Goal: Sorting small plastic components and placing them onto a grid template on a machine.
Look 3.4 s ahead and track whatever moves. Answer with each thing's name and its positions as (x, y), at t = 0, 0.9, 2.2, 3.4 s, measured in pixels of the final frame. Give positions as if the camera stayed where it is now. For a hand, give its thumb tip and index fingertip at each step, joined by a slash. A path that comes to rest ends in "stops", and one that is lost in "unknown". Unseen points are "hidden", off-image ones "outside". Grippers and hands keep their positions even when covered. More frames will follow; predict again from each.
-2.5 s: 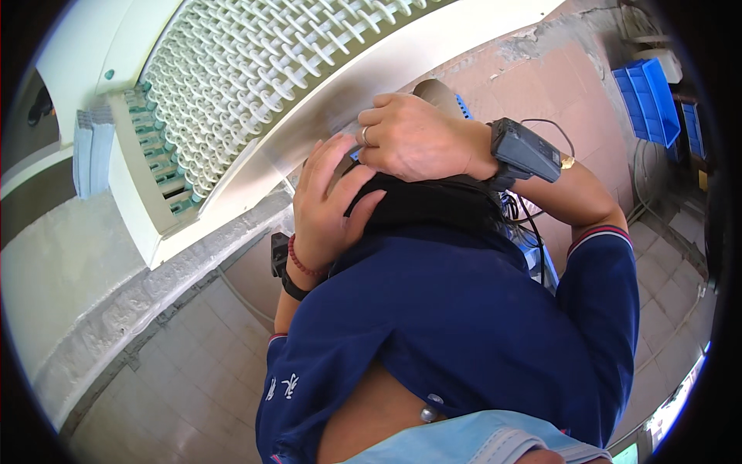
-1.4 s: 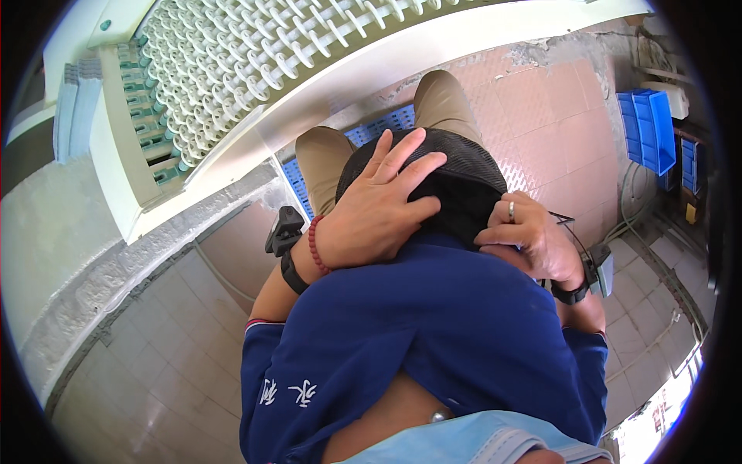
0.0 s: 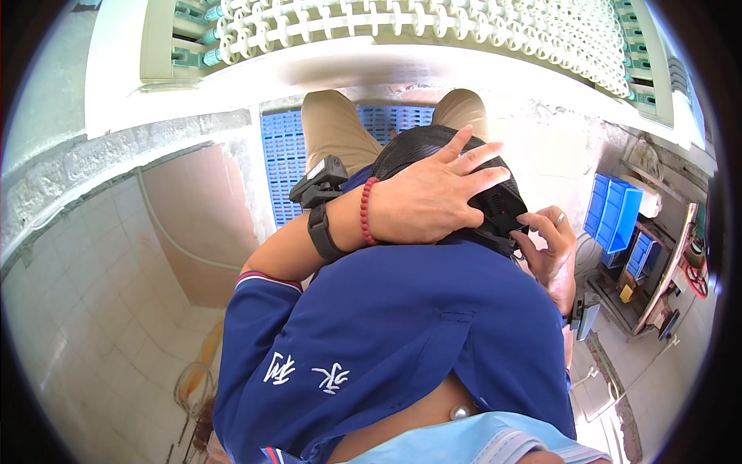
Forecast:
left hand: (456, 225)/(456, 221) (457, 210)/(498, 191) (424, 169)/(428, 162) (333, 319)/(331, 314)
right hand: (518, 236)/(526, 220) (528, 247)/(523, 243) (552, 236)/(551, 223) (423, 213)/(418, 194)

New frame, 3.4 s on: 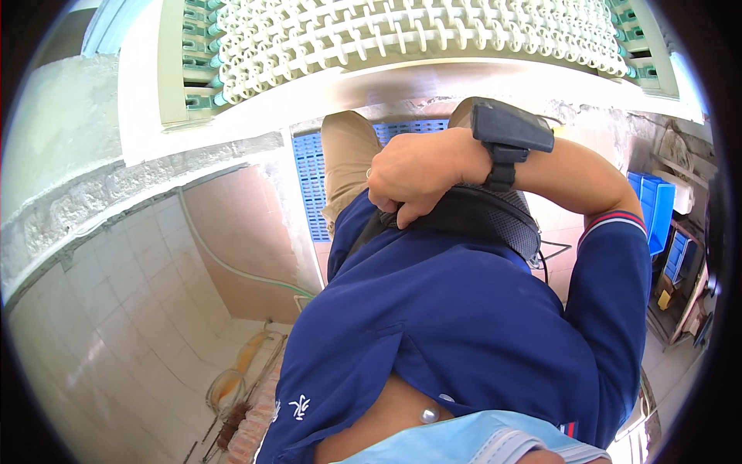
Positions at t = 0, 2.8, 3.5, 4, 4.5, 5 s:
left hand: (338, 323)/(337, 318) (265, 213)/(262, 200) (289, 192)/(285, 168) (321, 166)/(320, 136) (339, 138)/(341, 106) (305, 113)/(344, 102)

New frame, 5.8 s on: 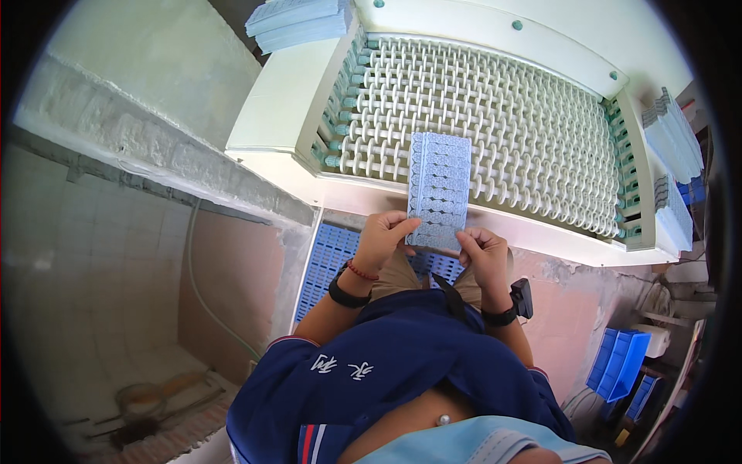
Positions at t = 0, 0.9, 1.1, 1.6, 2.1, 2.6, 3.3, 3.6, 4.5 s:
light blue perforated sheet: (417, 189) (389, 166) (392, 161) (416, 56) stops
light blue perforated sheet: hidden (454, 165) (454, 165) (462, 148) (461, 142) (462, 61) stops
light blue perforated sheet: (444, 191) (493, 180) (505, 178) (525, 167) (516, 158) (502, 72) stops
light blue perforated sheet: hidden hidden hidden hidden (681, 217) (658, 206) (538, 148) (552, 144) (542, 86)
light blue perforated sheet: hidden hidden hidden hidden hidden hidden (467, 184) (459, 191) (596, 149)
left hand: (415, 221)/(420, 222) (364, 187)/(370, 194) (362, 185)/(361, 192) (490, 240)/(506, 205) (488, 223)/(503, 184) (497, 216)/(504, 172) (423, 197)/(437, 185) (410, 201)/(428, 188) (395, 209)/(405, 193)
right hand: (460, 234)/(459, 237) (512, 219)/(508, 223) (530, 220)/(524, 225) (669, 222)/(664, 234) (674, 217)/(670, 220) (647, 240)/(644, 236) (537, 204)/(533, 199) (562, 188)/(567, 181) (604, 175)/(606, 179)

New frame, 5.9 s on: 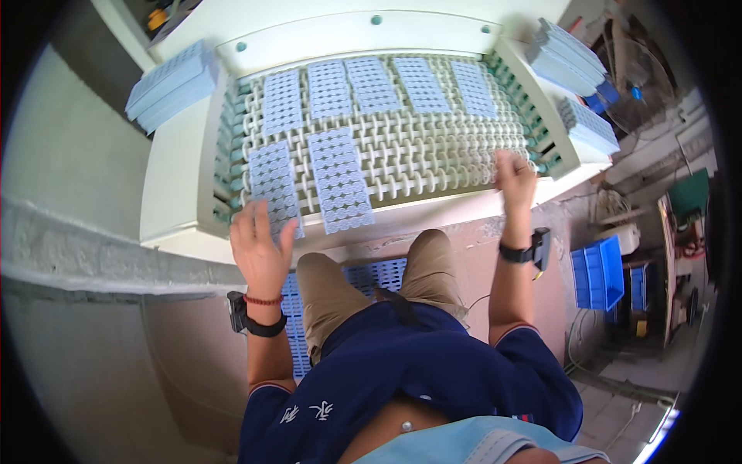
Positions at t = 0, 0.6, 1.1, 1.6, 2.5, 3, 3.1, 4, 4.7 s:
light blue perforated sheet: (340, 179) (341, 156) (322, 121) stops
light blue perforated sheet: (275, 188) (246, 122) stops
light blue perforated sheet: hidden (603, 135) (586, 135) (348, 196) (376, 130) (364, 112) stops
light blue perforated sheet: hidden hidden hidden hidden (295, 187) (434, 110) (418, 97) stops
light blue perforated sheet: hidden hidden hidden hidden hidden (297, 189) (299, 190) (476, 96) (455, 94)
left hand: (290, 222)/(268, 202) (361, 209)/(359, 184) (359, 226)/(351, 199) (334, 204)/(359, 193) (311, 200)/(311, 184) stops
right hand: (498, 154)/(497, 163) (592, 135)/(594, 139) (582, 167)/(582, 167) (401, 232)/(391, 223) (434, 146)/(436, 150) (443, 137)/(459, 126) (411, 140)/(429, 119) (470, 119)/(479, 110) (374, 202)/(377, 200)

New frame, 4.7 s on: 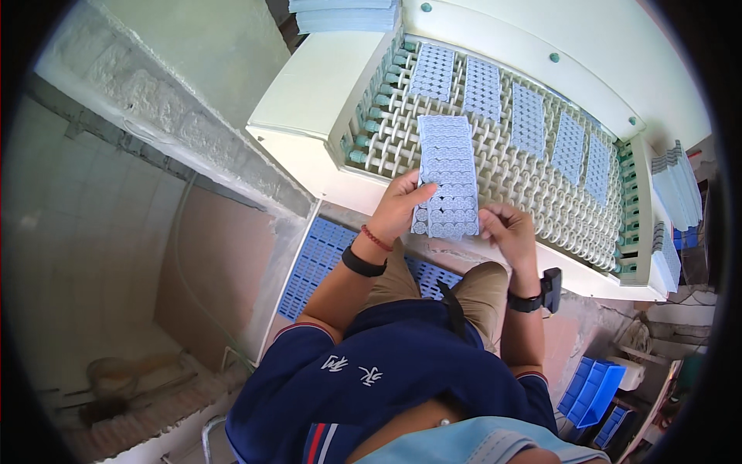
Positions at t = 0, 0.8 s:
light blue perforated sheet: (450, 175) (481, 181)
light blue perforated sheet: (423, 176) (415, 155)
left hand: (432, 186)/(444, 174) (415, 166)/(402, 136)
right hand: (482, 212)/(483, 210) (500, 217)/(496, 220)

